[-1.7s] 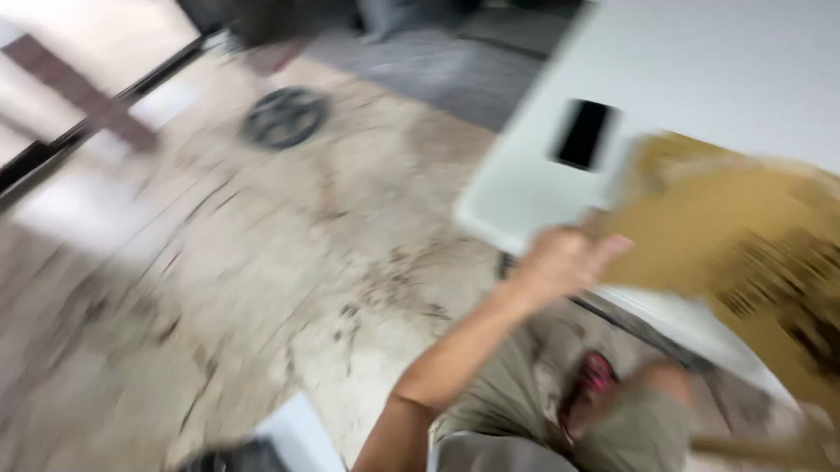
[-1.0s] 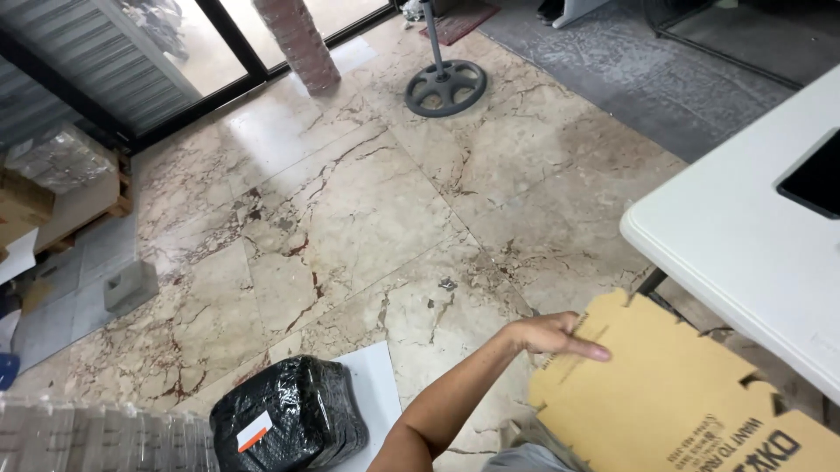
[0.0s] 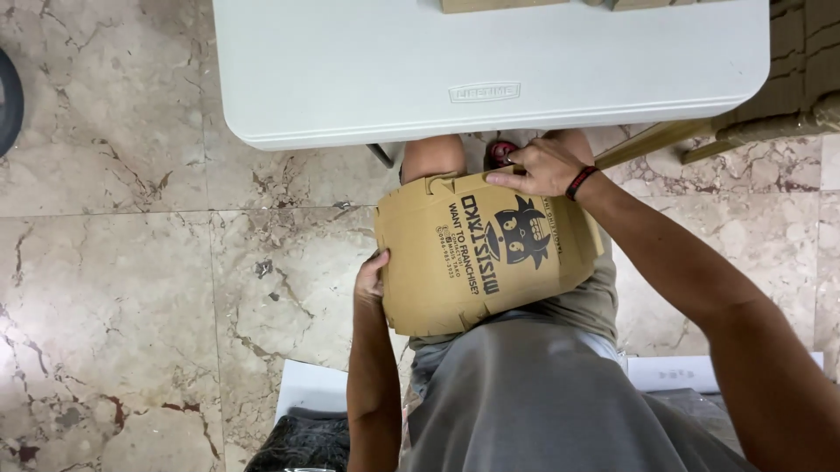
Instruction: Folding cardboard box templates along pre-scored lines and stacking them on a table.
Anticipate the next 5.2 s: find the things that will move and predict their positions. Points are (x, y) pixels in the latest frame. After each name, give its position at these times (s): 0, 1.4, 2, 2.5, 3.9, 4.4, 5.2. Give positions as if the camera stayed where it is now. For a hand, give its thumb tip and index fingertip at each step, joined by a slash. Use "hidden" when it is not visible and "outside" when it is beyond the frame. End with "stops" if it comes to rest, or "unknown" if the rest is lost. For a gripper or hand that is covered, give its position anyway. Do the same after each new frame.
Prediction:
bundle of printed cardboard box templates: (486, 252) (501, 326) (482, 323) (495, 327) (508, 324) (509, 328) (506, 320)
left hand: (390, 252)/(402, 241) (498, 253)/(466, 277) (436, 223)/(430, 266) (434, 231)/(423, 276) (418, 259)/(422, 286) (414, 257)/(418, 285) (413, 255)/(417, 284)
right hand: (490, 182)/(531, 183) (476, 300)/(526, 284) (456, 307)/(502, 291) (463, 319)/(508, 292) (596, 302)/(597, 270) (596, 352)/(579, 305) (595, 304)/(582, 267)

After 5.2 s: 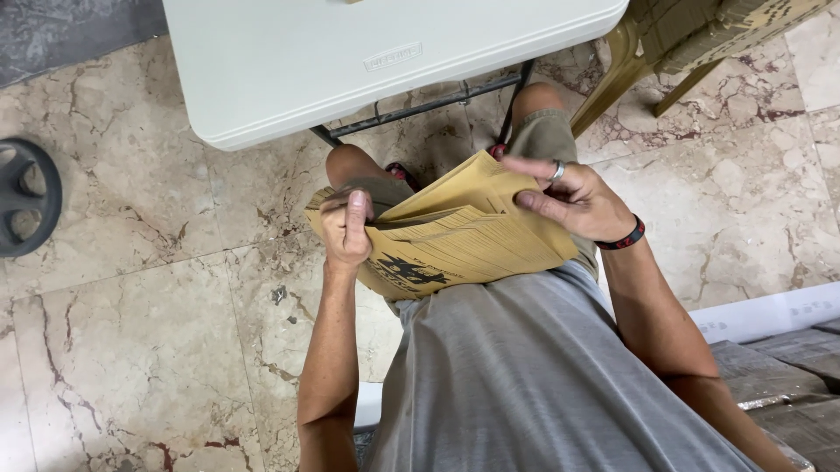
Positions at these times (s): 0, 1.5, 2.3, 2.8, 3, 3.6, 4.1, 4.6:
right hand: (522, 202)/(501, 169) (511, 209)/(484, 187) (498, 222)/(477, 187) (496, 204)/(473, 172) (504, 209)/(476, 187) (493, 224)/(474, 189) (496, 199)/(471, 184) (486, 226)/(472, 180)

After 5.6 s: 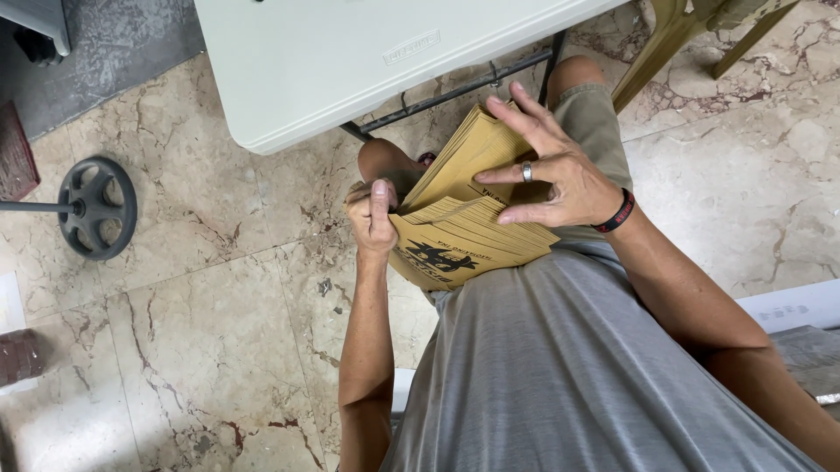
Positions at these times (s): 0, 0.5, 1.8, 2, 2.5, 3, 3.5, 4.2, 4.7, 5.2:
bundle of printed cardboard box templates: (462, 215) (462, 215) (454, 219) (454, 219) (448, 219) stops
right hand: (496, 219)/(478, 178) (499, 208)/(481, 179) (490, 215)/(468, 179) (486, 207)/(469, 178) (489, 216)/(459, 183) (483, 215)/(463, 184) (483, 193)/(456, 182) (477, 216)/(459, 182) (479, 200)/(452, 184) (476, 220)/(456, 182)

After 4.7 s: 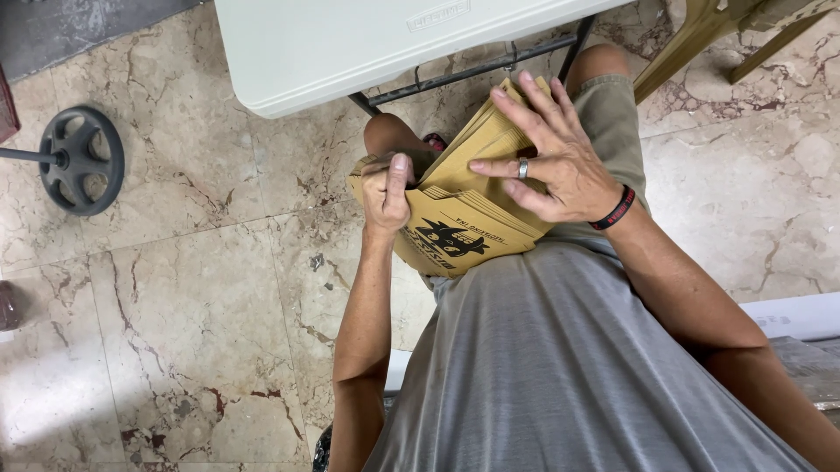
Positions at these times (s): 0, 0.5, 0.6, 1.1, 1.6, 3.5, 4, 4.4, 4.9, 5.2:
bundle of printed cardboard box templates: (459, 203) (461, 202) (462, 201) (481, 206) (492, 183) hidden hidden hidden (498, 190) (497, 188)
left hand: (400, 161)/(407, 194) (404, 157)/(409, 193) (406, 155)/(404, 193) (556, 100)/(524, 139) (552, 123)/(543, 122) unknown
right hand: (499, 184)/(472, 166) (491, 206)/(476, 164) (490, 192)/(477, 158) (577, 169)/(589, 124) (578, 155)/(572, 111) outside outside outside outside outside

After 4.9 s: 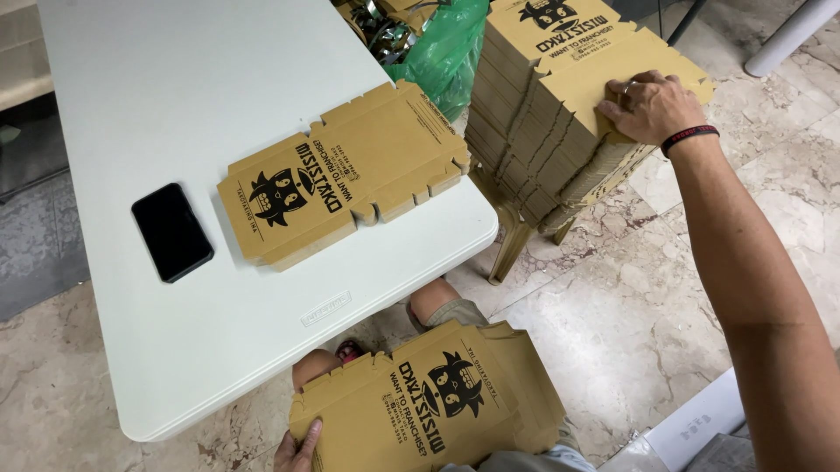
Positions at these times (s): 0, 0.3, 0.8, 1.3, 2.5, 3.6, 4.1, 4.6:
bundle of printed cardboard box templates: (423, 404) (422, 403) (427, 404) (412, 421) (366, 301) (337, 240) (326, 239) (338, 242)
left hand: (317, 418)/(308, 422) (314, 419)/(310, 418) (358, 412)/(321, 422) (312, 466)/outside (242, 382)/(200, 379) (216, 345)/(159, 327) (212, 338)/(154, 315) (222, 344)/(168, 328)
right hand: (599, 103)/(609, 84) (652, 175)/(635, 132) (486, 354)/(516, 322) (486, 362)/(474, 330) (483, 211)/(489, 227) (448, 159)/(455, 173) (467, 173)/(461, 144) (477, 180)/(467, 151)

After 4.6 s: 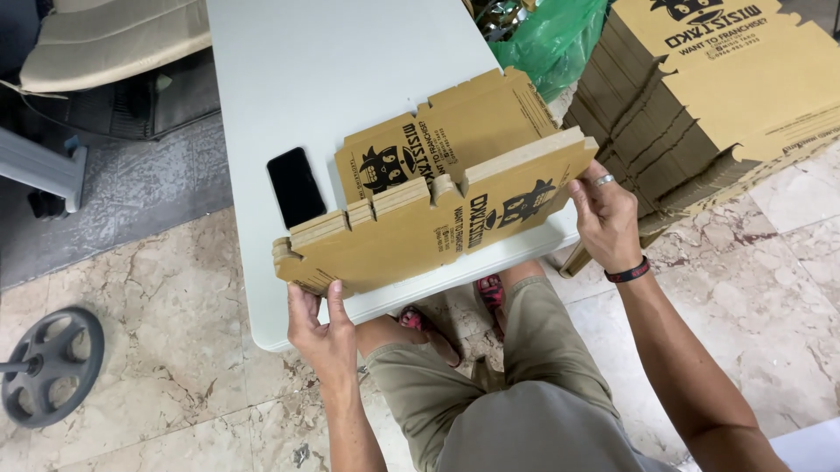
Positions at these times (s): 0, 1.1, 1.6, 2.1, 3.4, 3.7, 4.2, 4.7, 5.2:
bundle of printed cardboard box templates: (440, 220) (439, 145) (446, 147) (451, 142) (444, 145) (444, 145) (448, 139) (452, 137) (474, 133)
left hand: (338, 287)/(304, 267) (347, 174)/(341, 159) (358, 166)/(321, 166) (357, 160)/(317, 167) (331, 189)/(311, 165) (446, 92)/(432, 66) (482, 71)/(465, 89) (482, 72)/(472, 86) (566, 207)/(575, 181)
right hand: (576, 181)/(570, 153) (532, 91)/(535, 79) (529, 94)/(552, 116) (538, 83)/(559, 88) (578, 176)/(576, 176) (554, 184)/(552, 172) (539, 176)/(540, 167) (547, 174)/(544, 173) outside

